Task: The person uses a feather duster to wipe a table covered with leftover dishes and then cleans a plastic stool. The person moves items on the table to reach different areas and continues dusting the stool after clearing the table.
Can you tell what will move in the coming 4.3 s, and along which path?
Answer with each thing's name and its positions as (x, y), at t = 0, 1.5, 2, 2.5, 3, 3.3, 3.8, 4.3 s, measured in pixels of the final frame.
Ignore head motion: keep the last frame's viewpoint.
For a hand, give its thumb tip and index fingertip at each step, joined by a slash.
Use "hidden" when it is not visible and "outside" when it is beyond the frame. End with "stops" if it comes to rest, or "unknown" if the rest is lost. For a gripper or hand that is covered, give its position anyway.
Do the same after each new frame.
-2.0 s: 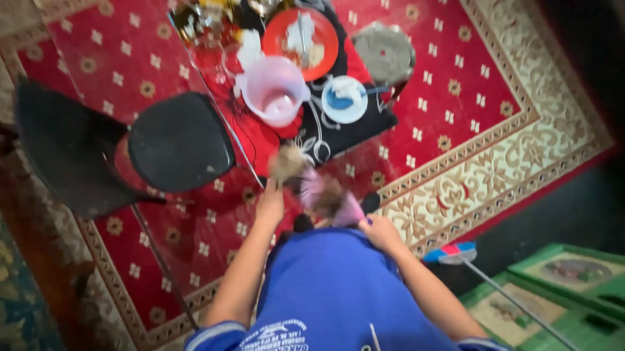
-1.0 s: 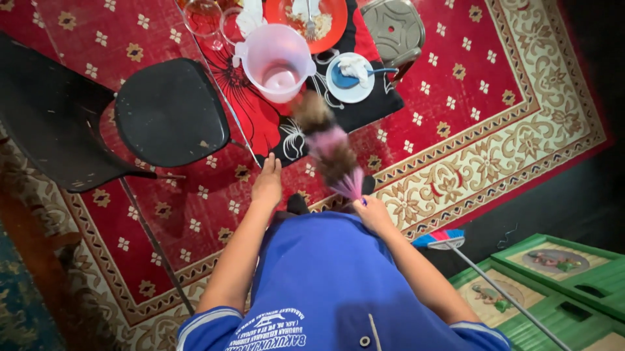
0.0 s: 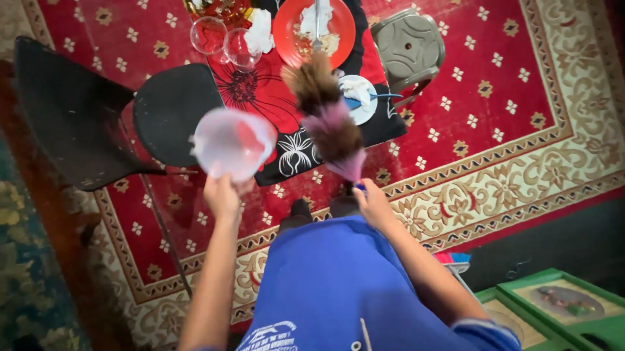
pink and brown feather duster: (332, 127) (337, 168) (293, 151) (268, 172) (289, 177) (313, 183) (364, 181) (378, 177)
translucent plastic pitcher: (232, 145) (294, 91) (301, 91) stops
left hand: (229, 172)/(222, 162) (300, 119)/(291, 109) (271, 170)/(253, 158) (261, 203)/(255, 194) (261, 196)/(259, 187) (294, 195)/(294, 187) (337, 195)/(337, 190) (341, 194)/(340, 202)
right hand: (354, 188)/(356, 185) (382, 200)/(382, 192) (342, 185)/(342, 179) (322, 201)/(322, 196) (333, 212)/(335, 208) (364, 212)/(362, 206) (418, 217)/(415, 210) (443, 196)/(438, 192)

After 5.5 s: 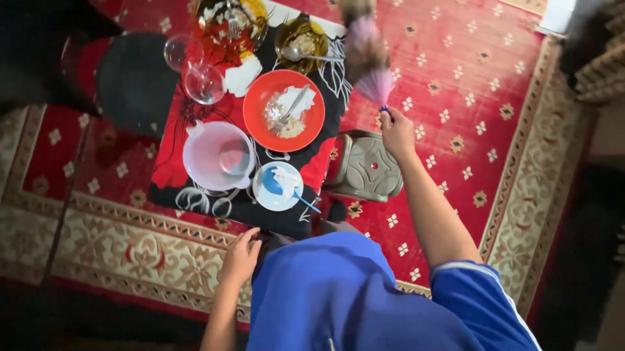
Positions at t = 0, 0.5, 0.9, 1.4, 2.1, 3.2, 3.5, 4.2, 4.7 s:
pink and brown feather duster: (368, 54) (366, 86) (356, 157) (403, 168) (410, 207) (499, 307) (548, 342) (537, 339) (485, 339)
left hand: (259, 241)/(259, 228) (281, 251)/(280, 240) (289, 226)/(291, 216) (305, 241)/(308, 233) (312, 253)/(313, 241) (419, 346)/(423, 336) outside (406, 350)/(415, 342) (327, 316)/(331, 304)
right hand: (383, 112)/(382, 118) (384, 143)/(383, 141) (387, 206)/(390, 198) (423, 220)/(424, 217) (415, 247)/(411, 249) outside outside outside outside

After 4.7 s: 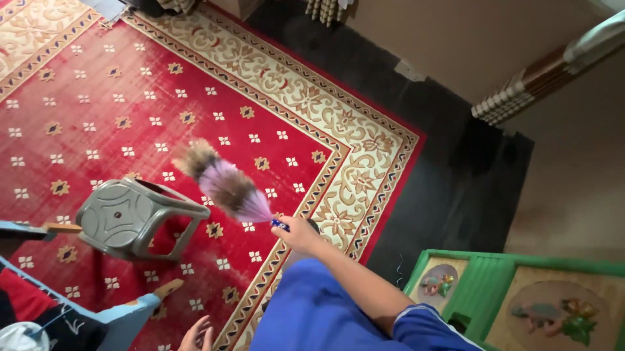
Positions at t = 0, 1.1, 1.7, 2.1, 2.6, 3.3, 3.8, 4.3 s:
pink and brown feather duster: (228, 187) (83, 260) (77, 278) (113, 221) outside outside outside outside
left hand: (211, 325)/(208, 315) outside outside outside outside outside outside outside
right hand: (274, 229)/(275, 228) (148, 260)/(161, 256) (134, 259)/(144, 244) (156, 254)/(168, 251) outside outside outside outside

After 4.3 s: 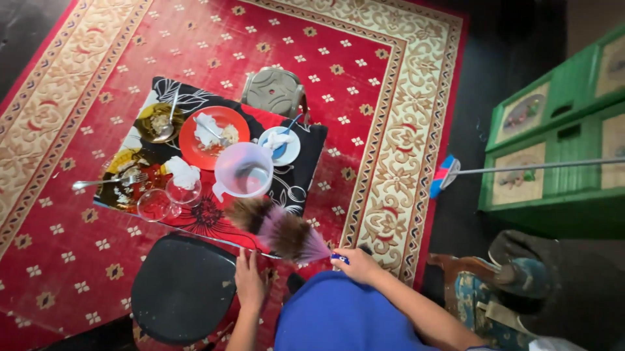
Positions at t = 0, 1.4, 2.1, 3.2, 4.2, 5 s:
pink and brown feather duster: (283, 232) (285, 233) (268, 244) (303, 248) (308, 247) (303, 244)
left hand: (265, 271)/(254, 250) (240, 252)/(244, 242) (246, 249)/(246, 247) (252, 249)/(253, 243) (272, 257)/(276, 254) (272, 258)/(274, 259)
right hand: (332, 260)/(333, 251) (331, 262)/(334, 266) (308, 277)/(314, 273) (347, 276)/(350, 272) (354, 275)/(356, 272) (347, 274)/(351, 270)

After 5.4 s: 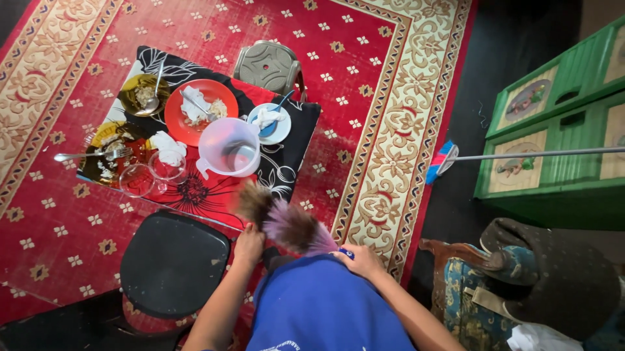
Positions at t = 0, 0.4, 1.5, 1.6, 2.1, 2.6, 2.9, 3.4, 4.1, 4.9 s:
pink and brown feather duster: (287, 223) (291, 219) (292, 220) (294, 217) (291, 224) (291, 221) (288, 225) (288, 225) (288, 224) (274, 221)
right hand: (333, 252)/(337, 250) (334, 253)/(339, 253) (335, 254)/(339, 251) (336, 252)/(339, 250) (335, 255)/(338, 252) (333, 254)/(336, 251) (333, 255)/(337, 252) (333, 256)/(336, 252) (334, 256)/(336, 252) (316, 251)/(322, 244)

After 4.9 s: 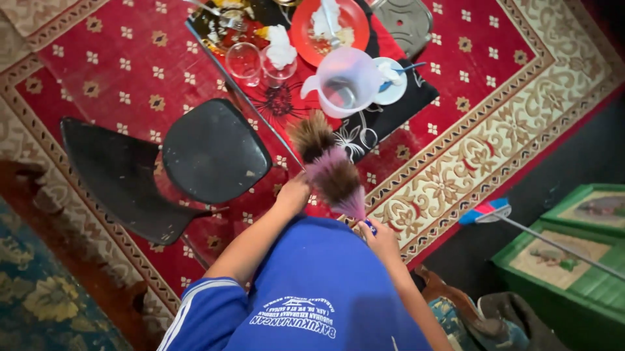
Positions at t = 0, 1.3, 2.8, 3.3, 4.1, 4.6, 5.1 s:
pink and brown feather duster: (334, 174) (302, 150) (309, 147) (305, 159) (312, 151) (308, 158) (309, 157)
left hand: (310, 186)/(310, 186) (288, 193)/(289, 186) stops
right hand: (357, 223)/(362, 220) (338, 193)/(347, 207) (341, 198)/(343, 212) (345, 204)/(344, 217) stops

